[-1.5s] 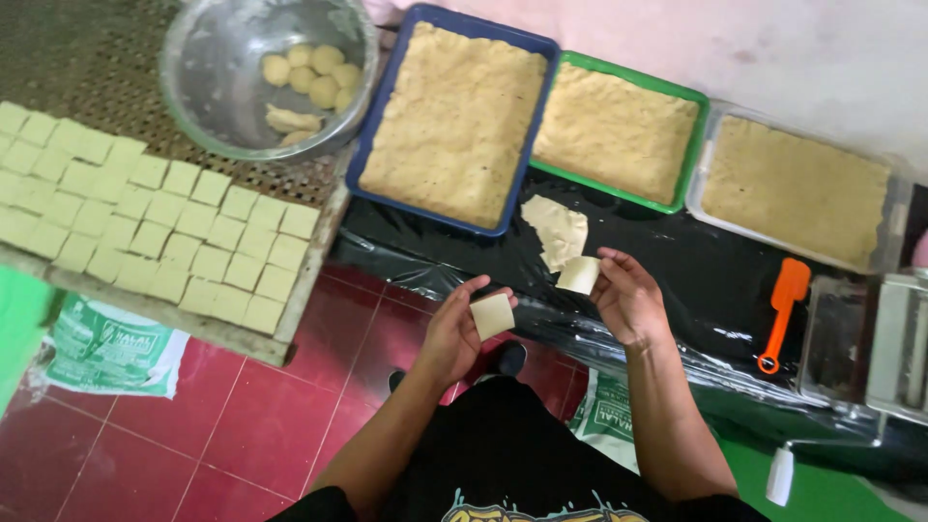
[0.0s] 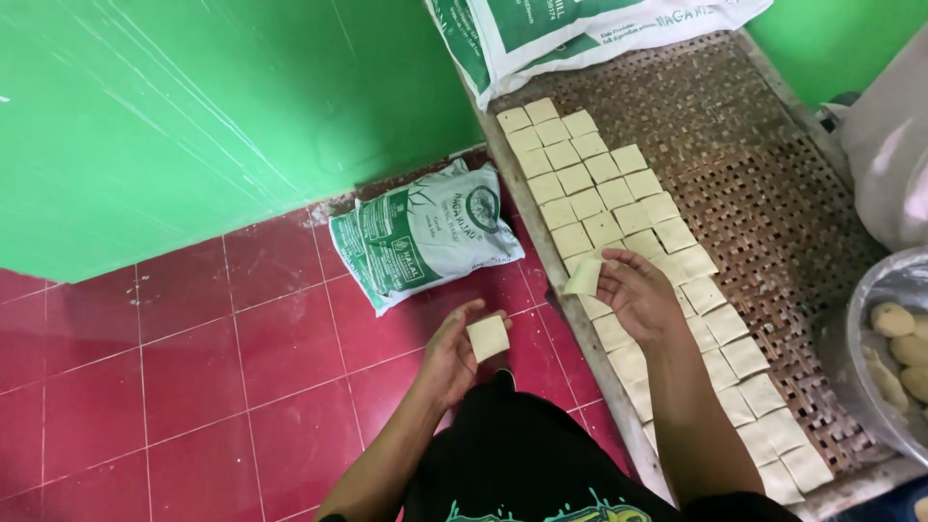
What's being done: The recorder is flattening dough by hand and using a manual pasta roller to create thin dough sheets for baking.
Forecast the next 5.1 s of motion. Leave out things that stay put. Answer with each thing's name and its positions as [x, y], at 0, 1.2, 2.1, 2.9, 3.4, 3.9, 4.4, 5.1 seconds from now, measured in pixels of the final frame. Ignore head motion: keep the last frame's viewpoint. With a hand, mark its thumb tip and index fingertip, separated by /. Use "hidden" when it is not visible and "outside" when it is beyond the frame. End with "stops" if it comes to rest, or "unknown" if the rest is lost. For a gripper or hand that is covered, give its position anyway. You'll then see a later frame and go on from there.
square dough piece: [584, 277] [543, 112] [557, 100] stops
square dough piece: [487, 338] [461, 149] [512, 132] [573, 150] [589, 134] [620, 130] stops
left hand: [458, 312]/[482, 303] [445, 118]/[464, 119] [500, 104]/[515, 98] [502, 124]/[513, 115] [502, 119]/[514, 115] [523, 177]/[537, 183] [527, 300]/[529, 293] outside
right hand: [612, 264]/[607, 253] [550, 106]/[548, 94] [529, 135]/[535, 125] [584, 140]/[588, 141] [598, 123]/[604, 119] [600, 239]/[595, 225] [541, 318]/[541, 326] outside

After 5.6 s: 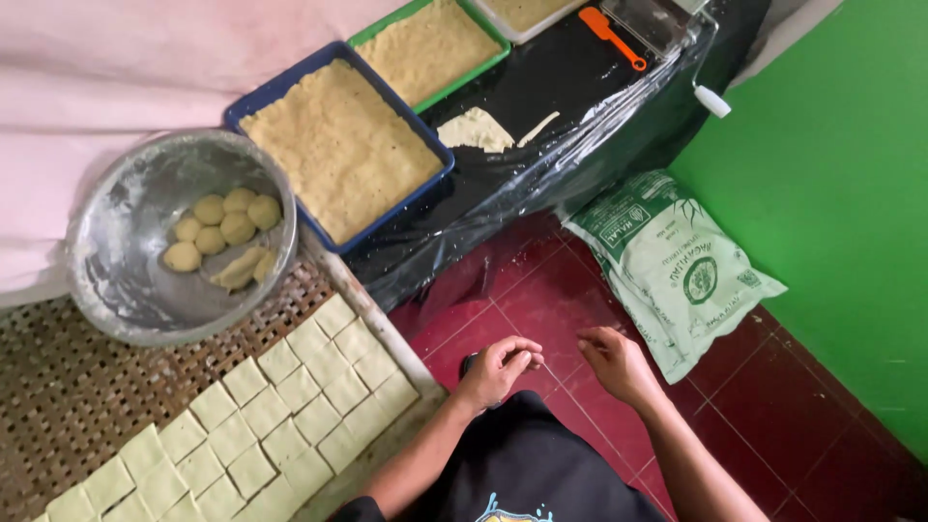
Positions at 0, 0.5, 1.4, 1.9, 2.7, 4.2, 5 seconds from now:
pale dough scrap sheet: [476, 130] [476, 130] [476, 130] [476, 130] [476, 130] [463, 158] [470, 152]
thin dough strip: [538, 129] [538, 129] [538, 129] [538, 129] [538, 129] [514, 138] [505, 148]
left hand: [529, 354]/[538, 350] [515, 240]/[521, 235] [507, 180]/[508, 178] [497, 179]/[500, 177] [466, 155]/[465, 143] [431, 150]/[427, 143] [453, 139]/[453, 125]
right hand: [579, 344]/[580, 336] [614, 116]/[609, 93] [599, 90]/[602, 81] [624, 74]/[629, 60] [507, 129]/[499, 124] [529, 126]/[530, 122] [511, 142]/[495, 131]

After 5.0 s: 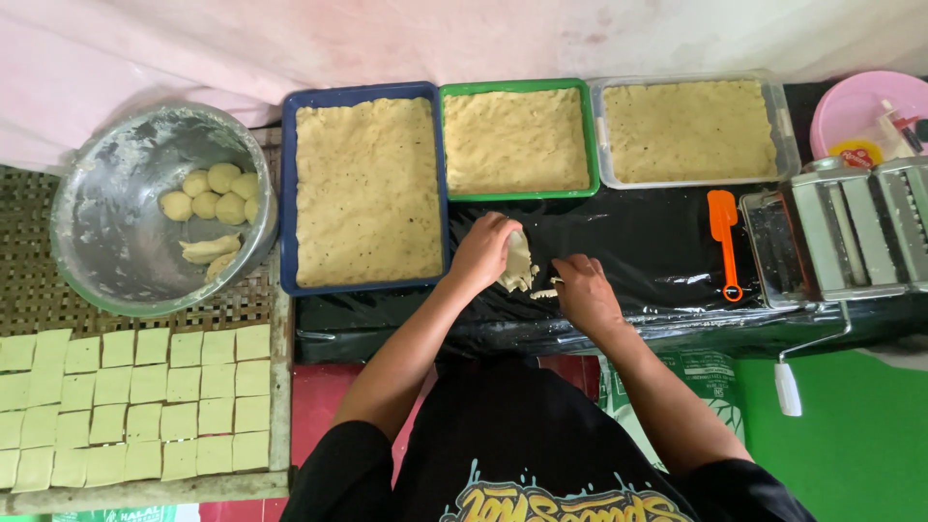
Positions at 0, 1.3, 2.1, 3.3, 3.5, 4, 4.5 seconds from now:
pale dough scrap sheet: [516, 261] [534, 271] [526, 280] [522, 284] [524, 276] [526, 233] [533, 227]
left hand: [506, 241]/[517, 228] [518, 275]/[535, 229] [527, 316]/[520, 259] [503, 288]/[517, 271] [512, 286]/[521, 259] [512, 280]/[512, 259] [508, 270]/[506, 253]
right hand: [560, 284]/[553, 262] [554, 292]/[550, 267] [536, 297]/[524, 267] [537, 298]/[523, 286] [537, 282]/[529, 274] [541, 251]/[524, 228] [540, 232]/[538, 218]

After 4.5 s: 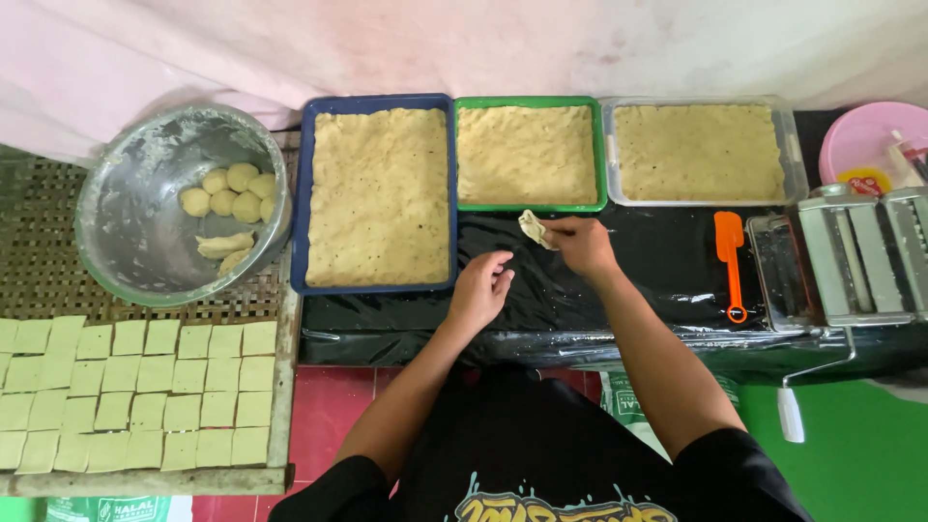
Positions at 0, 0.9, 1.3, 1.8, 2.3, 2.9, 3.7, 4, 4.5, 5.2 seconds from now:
pale dough scrap sheet: [536, 229] [531, 262] [541, 255] [541, 268] [525, 267] [532, 273] [525, 282] [518, 284] [529, 284] [527, 294]
left hand: [512, 273]/[510, 255] [524, 264]/[523, 243] [528, 279]/[541, 245] [531, 278]/[526, 242] [521, 273]/[518, 256] [541, 287]/[529, 263] [526, 290]/[521, 277] [515, 283]/[511, 274] [527, 294]/[515, 268] [523, 291]/[523, 272]
right hand: [544, 236]/[543, 222] [533, 278]/[537, 256] [542, 268]/[536, 251] [544, 270]/[541, 259] [532, 278]/[534, 255] [538, 268]/[542, 264] [535, 273]/[539, 267] [527, 285]/[533, 257] [538, 277]/[538, 271] [537, 283]/[534, 277]

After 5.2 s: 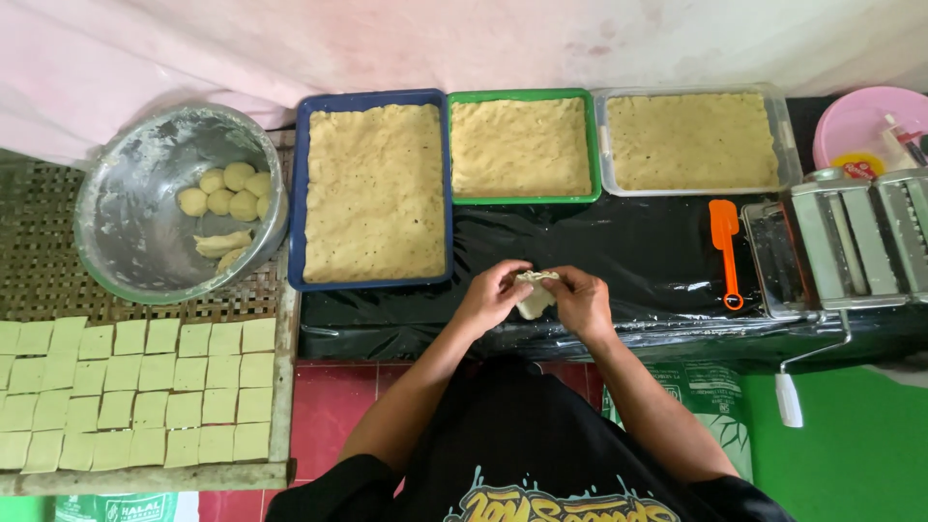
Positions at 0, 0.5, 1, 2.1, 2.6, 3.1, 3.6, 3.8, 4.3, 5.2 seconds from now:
pale dough scrap sheet: [535, 291] [528, 292] [531, 295] [538, 297] [544, 299] [569, 306] [590, 312] [583, 306] [571, 277] [588, 267]
orange plastic spatula: [726, 248] [726, 248] [726, 248] [726, 248] [726, 248] [726, 248] [726, 248] [726, 248] [726, 248] [763, 226]
left hand: [531, 288]/[530, 268] [526, 293]/[519, 289] [520, 285]/[524, 284] [526, 287]/[526, 287] [543, 304]/[537, 290] [567, 310]/[561, 295] [584, 313]/[572, 288] [571, 301]/[560, 284] [551, 301]/[554, 276] [548, 340]/[550, 320]
right hand: [544, 280]/[542, 274] [538, 287]/[539, 268] [535, 295]/[534, 280] [549, 284]/[549, 282] [551, 280]/[548, 285] [567, 300]/[566, 292] [581, 294]/[579, 292] [583, 285]/[582, 284] [582, 283]/[575, 268] [751, 266]/[759, 249]

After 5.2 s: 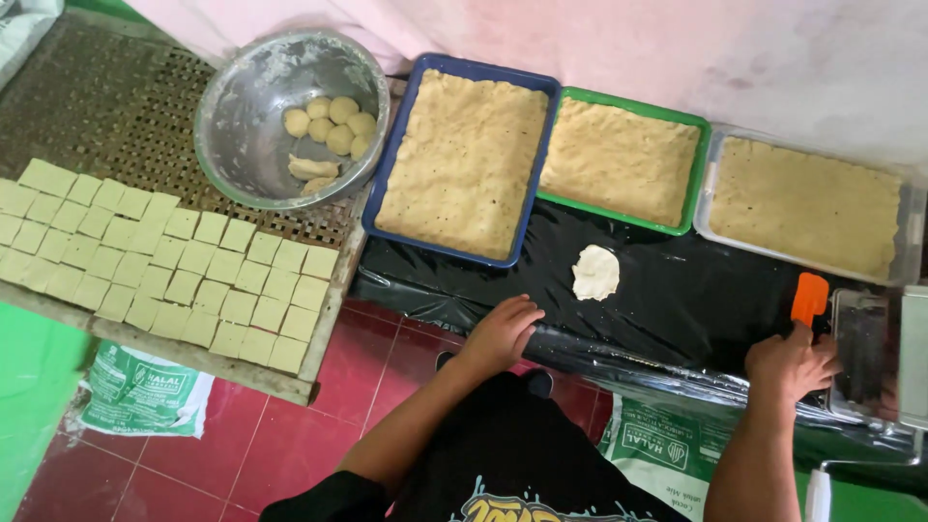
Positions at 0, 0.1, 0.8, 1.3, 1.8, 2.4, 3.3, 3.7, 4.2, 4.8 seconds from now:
orange plastic spatula: [808, 304] [805, 304] [598, 265] [350, 142] [335, 126] [311, 102] stops
elongated folded dough lump: [312, 168] [312, 168] [312, 168] [312, 168] [320, 173] [342, 174] [313, 150] [417, 142] [399, 132] [306, 154]
left hand: [531, 332]/[541, 314] [534, 330]/[543, 314] [482, 296]/[486, 279] [282, 215]/[272, 200] [296, 191]/[307, 175] [314, 170]/[321, 168] [273, 156]/[273, 137] [282, 145]/[280, 129] [262, 153]/[259, 142] [256, 205]/[243, 190]
right hand: [779, 342]/[794, 327] [774, 349]/[787, 338] [617, 302]/[611, 300] [383, 132]/[363, 125] [372, 125]/[365, 123] [346, 156]/[338, 155] [327, 153]/[324, 139] [410, 142]/[409, 128] [392, 136]/[399, 116] [315, 150]/[312, 149]

